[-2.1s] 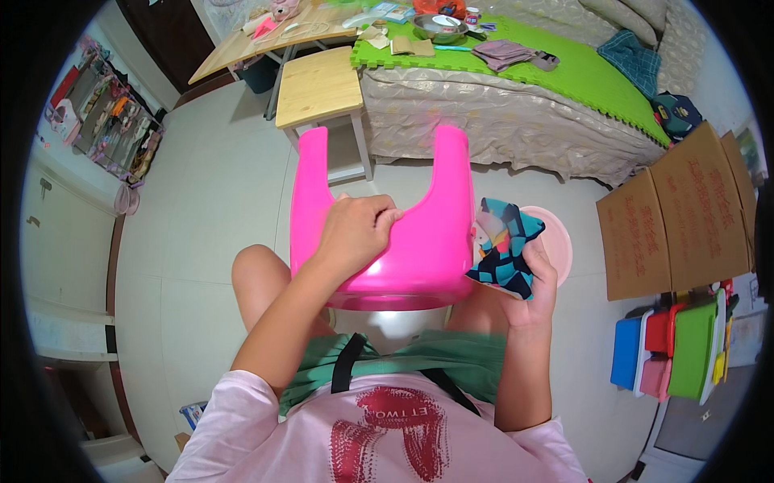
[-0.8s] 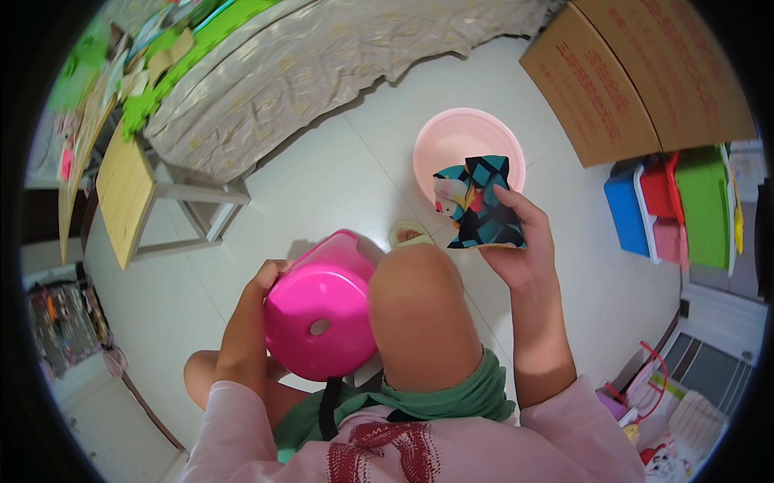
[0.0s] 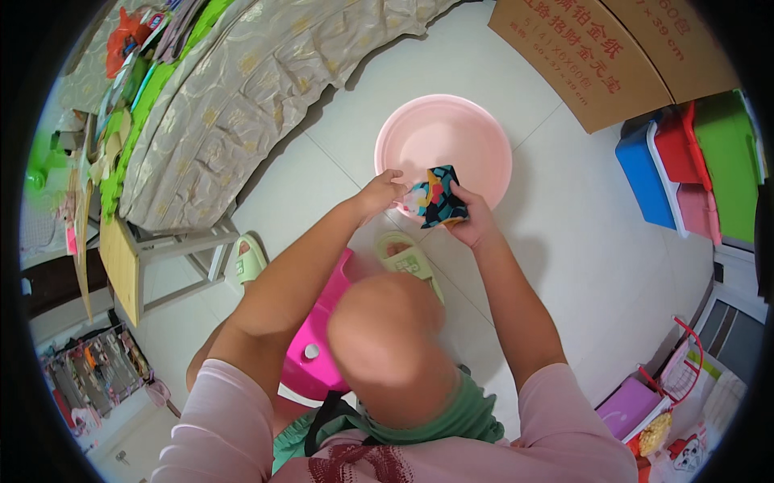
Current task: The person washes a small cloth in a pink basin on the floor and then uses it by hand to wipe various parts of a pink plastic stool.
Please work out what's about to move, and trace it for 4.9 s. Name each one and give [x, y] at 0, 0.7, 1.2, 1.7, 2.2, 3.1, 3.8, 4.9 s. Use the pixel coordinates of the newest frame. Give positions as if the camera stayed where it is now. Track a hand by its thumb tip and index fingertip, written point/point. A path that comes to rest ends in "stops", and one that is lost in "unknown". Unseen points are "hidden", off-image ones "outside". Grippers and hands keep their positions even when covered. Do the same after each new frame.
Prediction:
small teal patterned and yellow cloth: [437, 197] [439, 170] [443, 169] [425, 188] [439, 175] hidden [437, 163] [440, 175]
left hand: [406, 182]/[403, 175] [418, 167]/[418, 149] [435, 177]/[432, 155] [428, 162]/[439, 176] [431, 180]/[433, 159] [434, 151]/[436, 168] [427, 180]/[431, 158] [428, 167]/[422, 165]
right hand: [454, 179]/[437, 180] [457, 174]/[466, 159] [447, 172]/[458, 152] [427, 164]/[424, 176] [447, 180]/[454, 154] [435, 162]/[431, 179] [442, 182]/[445, 156] [454, 166]/[460, 165]

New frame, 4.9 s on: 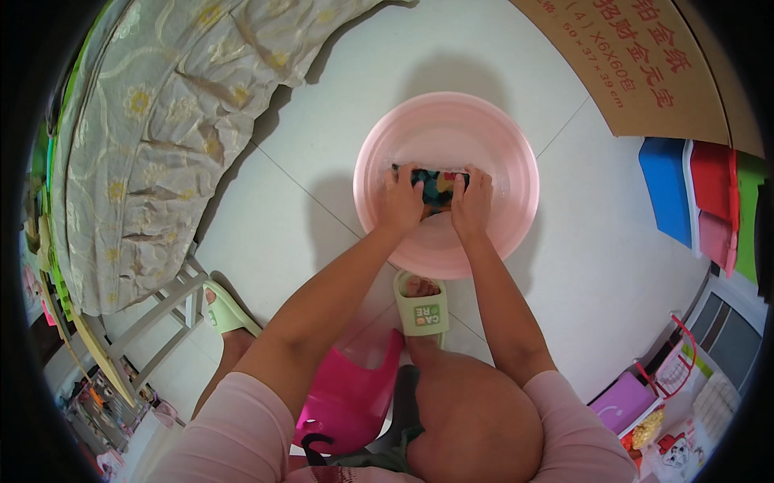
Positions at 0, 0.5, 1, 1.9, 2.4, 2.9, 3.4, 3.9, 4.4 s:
small teal patterned and yellow cloth: [438, 190] [431, 181] [432, 192] [416, 189] [436, 198] [426, 190] [440, 191] [421, 216] [437, 194]
left hand: [423, 181]/[413, 175] [432, 186]/[421, 175] [422, 189]/[417, 183] [406, 166]/[427, 170] [425, 196]/[425, 178] [419, 176]/[437, 179] [429, 201]/[423, 179] [420, 176]/[431, 177] [425, 186]/[428, 178]
right hand: [456, 178]/[463, 175] [438, 196]/[443, 179] [449, 188]/[454, 185] [404, 193]/[407, 201] [444, 190]/[457, 183] [414, 191]/[421, 192] [450, 190]/[463, 180] [423, 184]/[430, 191] [453, 194]/[468, 182]

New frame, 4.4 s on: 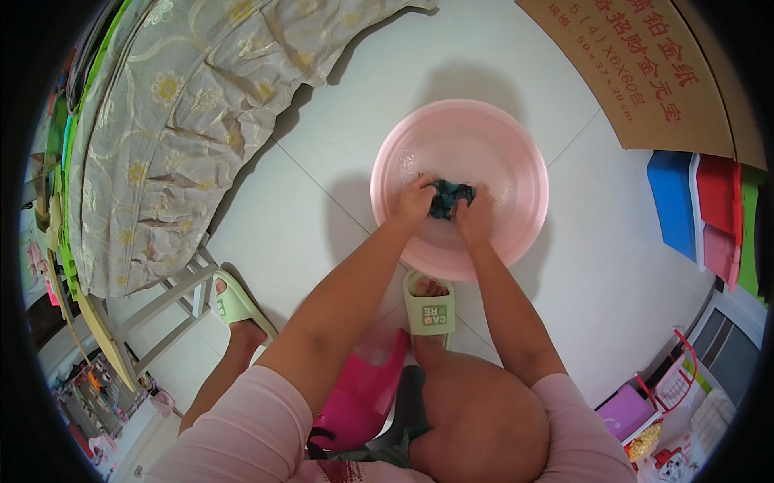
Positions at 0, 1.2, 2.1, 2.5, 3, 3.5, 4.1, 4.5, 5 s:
small teal patterned and yellow cloth: [449, 198] [431, 194] [438, 199] [443, 186] [428, 203] [449, 190] [441, 205] [444, 196] [429, 208]
left hand: [438, 189]/[441, 182] [423, 178]/[439, 183] [434, 214]/[443, 172] [433, 216]/[441, 183] [421, 176]/[435, 177] [442, 209]/[439, 181] [434, 185]/[446, 185] [432, 208]/[431, 178] [427, 180]/[443, 181]
right hand: [464, 199]/[479, 187] [426, 195]/[431, 195] [440, 198]/[443, 186] [462, 195]/[471, 179] [430, 205]/[431, 201] [464, 199]/[476, 186] [439, 187]/[448, 192] [458, 193]/[472, 184] [424, 205]/[427, 199]

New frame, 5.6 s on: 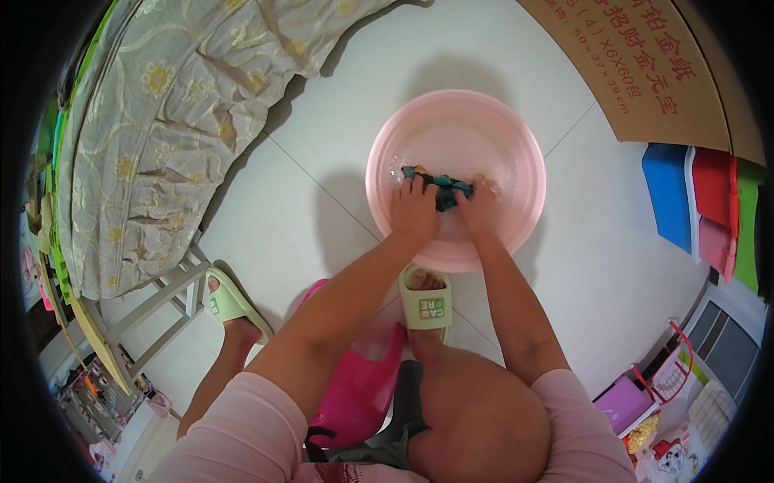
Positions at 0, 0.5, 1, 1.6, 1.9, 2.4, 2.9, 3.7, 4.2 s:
small teal patterned and yellow cloth: [443, 188] [440, 185] [433, 191] [439, 195] [445, 204] [455, 197] [452, 201] [456, 203] hidden
left hand: [429, 213]/[432, 184] [428, 183]/[434, 172] [430, 207]/[436, 188] [435, 205]/[433, 187] [451, 214]/[444, 203] [452, 202]/[451, 201] [442, 199]/[430, 202] [481, 210]/[449, 194] [484, 231]/[455, 205]
right hand: [458, 193]/[471, 178] [441, 183]/[449, 186] [439, 199]/[445, 190] [453, 181]/[444, 186] [454, 177]/[445, 182] [454, 174]/[460, 156] [438, 186]/[434, 178] [441, 181]/[439, 206] [447, 182]/[446, 216]

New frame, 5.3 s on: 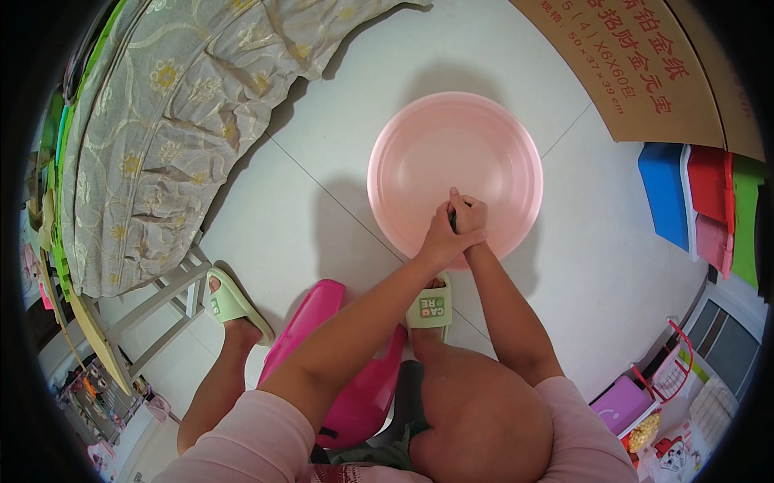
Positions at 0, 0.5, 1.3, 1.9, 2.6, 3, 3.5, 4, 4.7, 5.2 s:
pink plastic stool: [346, 374] [346, 374] [346, 374] [346, 374] [337, 364] [333, 365] [307, 433] hidden outside outside
small teal patterned and yellow cloth: [453, 220] [463, 201] [313, 291] [278, 387] [292, 377] [299, 362] [281, 451] hidden hidden hidden
left hand: [483, 232]/[453, 201] [455, 212]/[450, 197] [298, 294]/[286, 296] [279, 396]/[267, 393] [286, 366]/[305, 358] [278, 365]/[298, 356] [238, 415]/[253, 392] outside outside outside
right hand: [451, 187]/[451, 212] [460, 196]/[468, 173] [337, 305]/[305, 264] [283, 395]/[266, 370] [307, 386]/[280, 371] [303, 368]/[276, 351] [295, 450]/[266, 450] unknown

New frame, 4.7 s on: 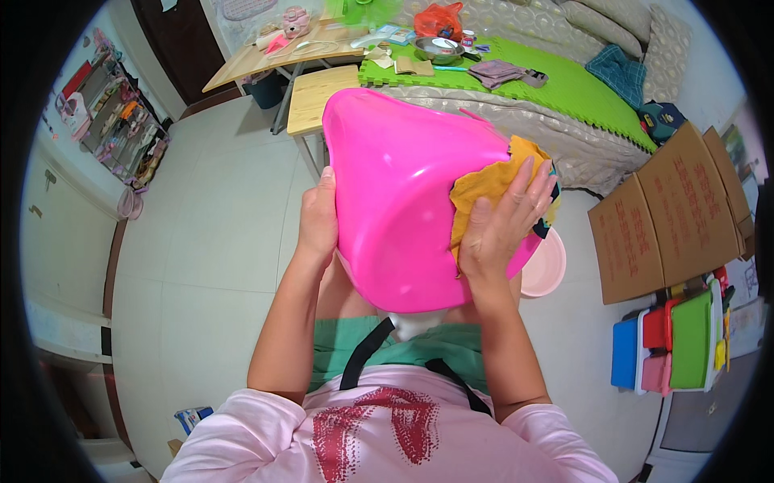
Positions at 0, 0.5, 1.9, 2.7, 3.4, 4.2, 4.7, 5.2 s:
pink plastic stool: [423, 202] [424, 193] [380, 219] [395, 235] [401, 231] stops
small teal patterned and yellow cloth: [484, 194] [451, 195] [408, 249] [427, 239] stops
left hand: [328, 169]/[357, 186] [327, 169]/[353, 207] [340, 225]/[348, 252] [364, 230]/[361, 256] [361, 204]/[366, 183] [372, 218]/[367, 176] [378, 222]/[372, 179] [365, 215]/[368, 173]

